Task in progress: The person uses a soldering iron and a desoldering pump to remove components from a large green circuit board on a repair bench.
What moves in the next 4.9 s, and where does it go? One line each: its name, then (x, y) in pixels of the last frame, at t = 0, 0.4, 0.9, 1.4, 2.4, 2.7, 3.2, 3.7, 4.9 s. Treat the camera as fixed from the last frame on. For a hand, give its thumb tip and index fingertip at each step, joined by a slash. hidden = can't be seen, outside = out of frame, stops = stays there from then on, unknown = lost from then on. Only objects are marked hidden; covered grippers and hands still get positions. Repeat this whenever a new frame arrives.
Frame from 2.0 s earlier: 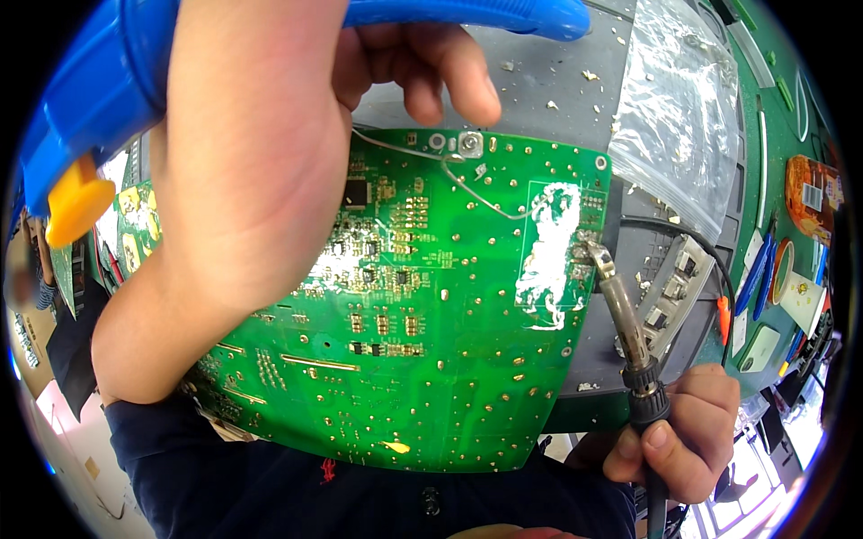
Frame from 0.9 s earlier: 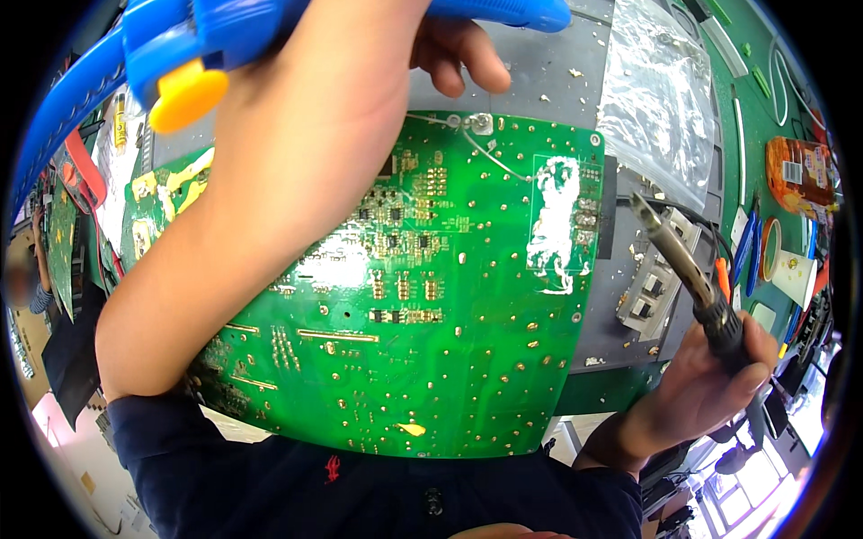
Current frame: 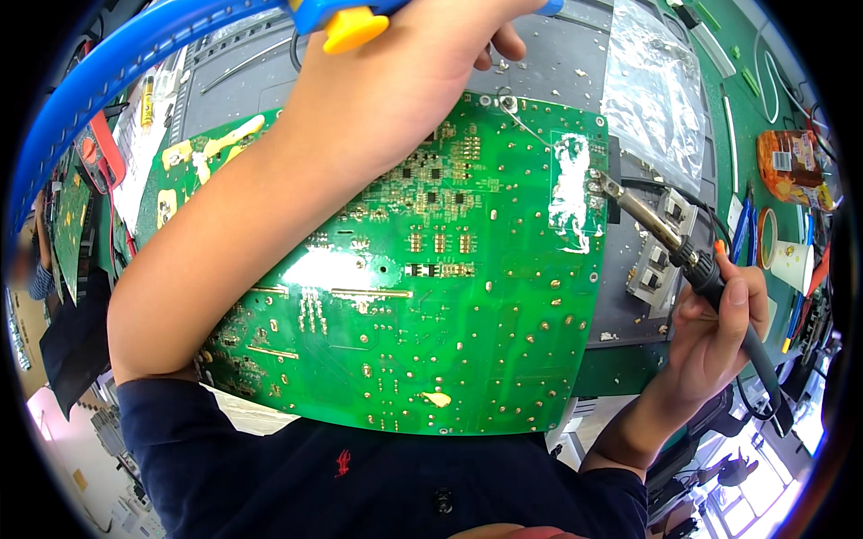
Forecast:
black-handled soldering iron: (693, 261) (690, 261) (776, 267) hidden hidden (804, 189) (763, 221) (741, 253) (713, 269)
blue and yellow desoldering pump: (353, 7) outside hidden (555, 228) (243, 51) (215, 58) (213, 84) stops
thin silver solder wire: (491, 100) (491, 100) (491, 100) (491, 100) (491, 100) (491, 100) (491, 100) (412, 18) (419, 31)
right hand: (744, 287)/(716, 259) (739, 277)/(710, 257) (793, 329)/(785, 247) unknown

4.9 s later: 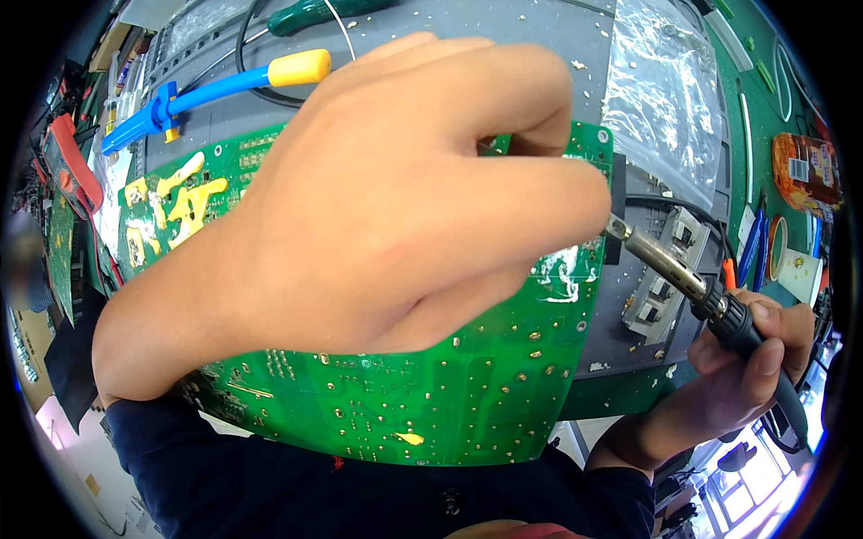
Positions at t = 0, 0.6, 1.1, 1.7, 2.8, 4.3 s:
black-handled soldering iron: (721, 313) (717, 310) (717, 313) (715, 311) (716, 313) (709, 298)
thin silver solder wire: (345, 35) (345, 35) (347, 36) (347, 35) (348, 33) (482, 88)
left hand: (513, 231)/(558, 215) (515, 229)/(566, 213) (524, 227)/(572, 213) (519, 220)/(566, 211) (528, 220)/(568, 210) (530, 143)/(541, 120)
right hand: (781, 353)/(758, 306) (766, 346)/(752, 311) (759, 347)/(748, 315) (764, 346)/(751, 311) (762, 350)/(752, 307) (751, 323)/(740, 313)

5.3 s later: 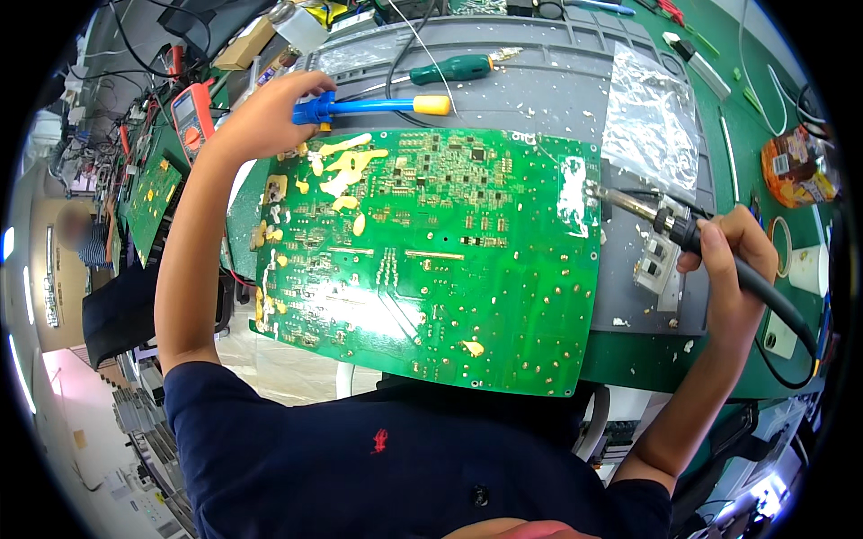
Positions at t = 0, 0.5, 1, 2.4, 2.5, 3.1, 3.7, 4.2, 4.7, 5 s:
black-handled soldering iron: (680, 230) (679, 226) (678, 230) (678, 228) (676, 229) (675, 230) (676, 231) (682, 236) (717, 243) (709, 248)
blue and yellow desoldering pump: (321, 110) (213, 59) hidden (534, 78) (536, 89) (525, 104) (496, 58) (375, 49) (433, 54) hidden
left hand: (308, 118)/(331, 85) (214, 79)/(233, 30) unknown
right hand: (711, 223)/(711, 249) (711, 223)/(708, 246) (707, 226)/(709, 249) (706, 226)/(706, 245) (706, 226)/(704, 245) (705, 226)/(702, 248) (706, 229)/(706, 250) (716, 233)/(710, 245) (757, 246)/(740, 236) (753, 248)/(738, 242)

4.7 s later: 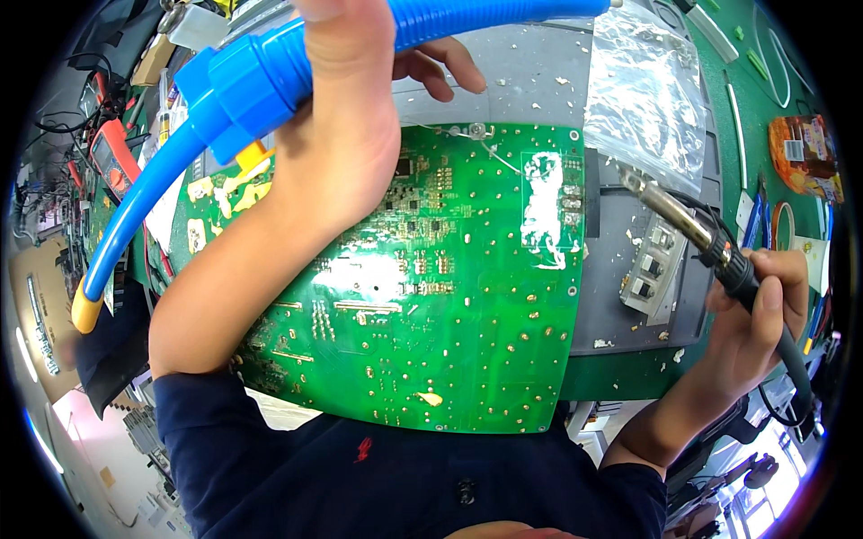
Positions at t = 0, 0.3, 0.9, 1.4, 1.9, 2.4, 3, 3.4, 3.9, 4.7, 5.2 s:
black-handled soldering iron: (727, 264) (718, 276) (709, 287) (697, 292) (715, 280) (723, 277) (710, 289) (707, 284) (712, 285) (713, 288) (716, 281)
right hand: (775, 284)/(755, 258) (772, 295)/(753, 272) (765, 306)/(746, 279) (749, 304)/(733, 279) (770, 314)/(753, 278) (774, 322)/(759, 277) (760, 328)/(752, 288) (755, 324)/(744, 280) (764, 325)/(749, 279) (763, 337)/(752, 283) (766, 334)/(754, 274)

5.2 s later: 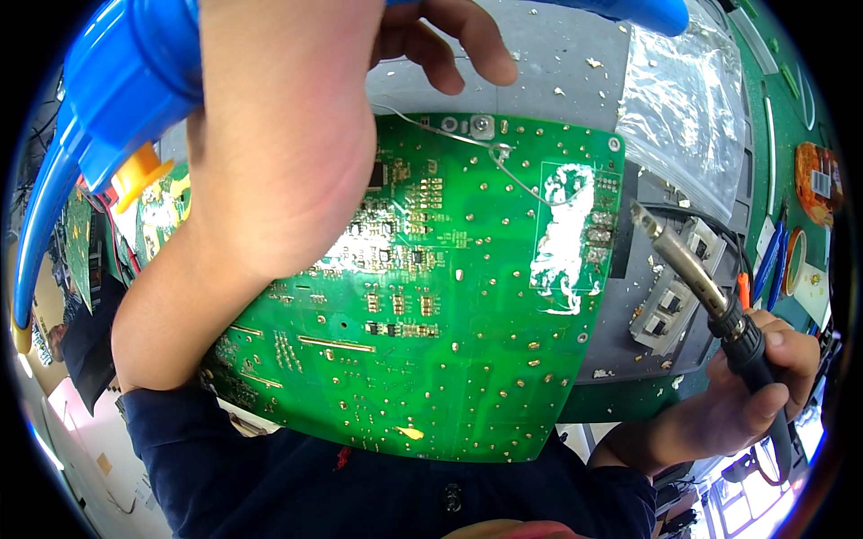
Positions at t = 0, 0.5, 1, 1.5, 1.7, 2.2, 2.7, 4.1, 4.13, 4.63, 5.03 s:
black-handled soldering iron: (738, 334) (723, 342) (721, 341) (747, 335) (745, 329) (762, 312) (781, 291) (823, 240) (828, 237) hidden hidden
blue and yellow desoldering pump: hidden hidden hidden hidden hidden hidden hidden (231, 2) (231, 2) outside outside
right hand: (776, 413)/(775, 330) (764, 437)/(762, 337) (763, 419)/(757, 331) (789, 412)/(782, 325) (781, 408)/(780, 319) (784, 409)/(794, 310) (795, 401)/(809, 303) unknown

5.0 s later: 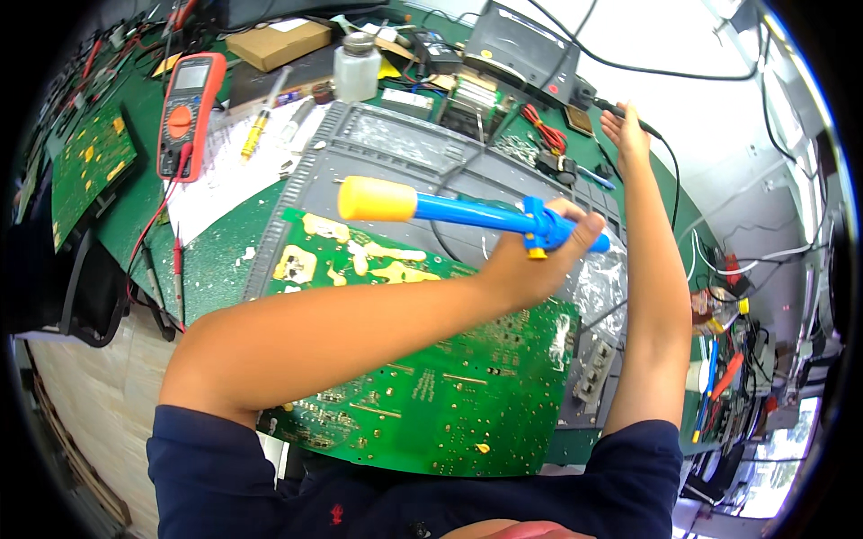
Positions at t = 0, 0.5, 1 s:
black-handled soldering iron: (615, 110) (598, 105) (598, 104)
right hand: (632, 101)/(617, 105) (621, 108)/(611, 111) (618, 112)/(605, 120)

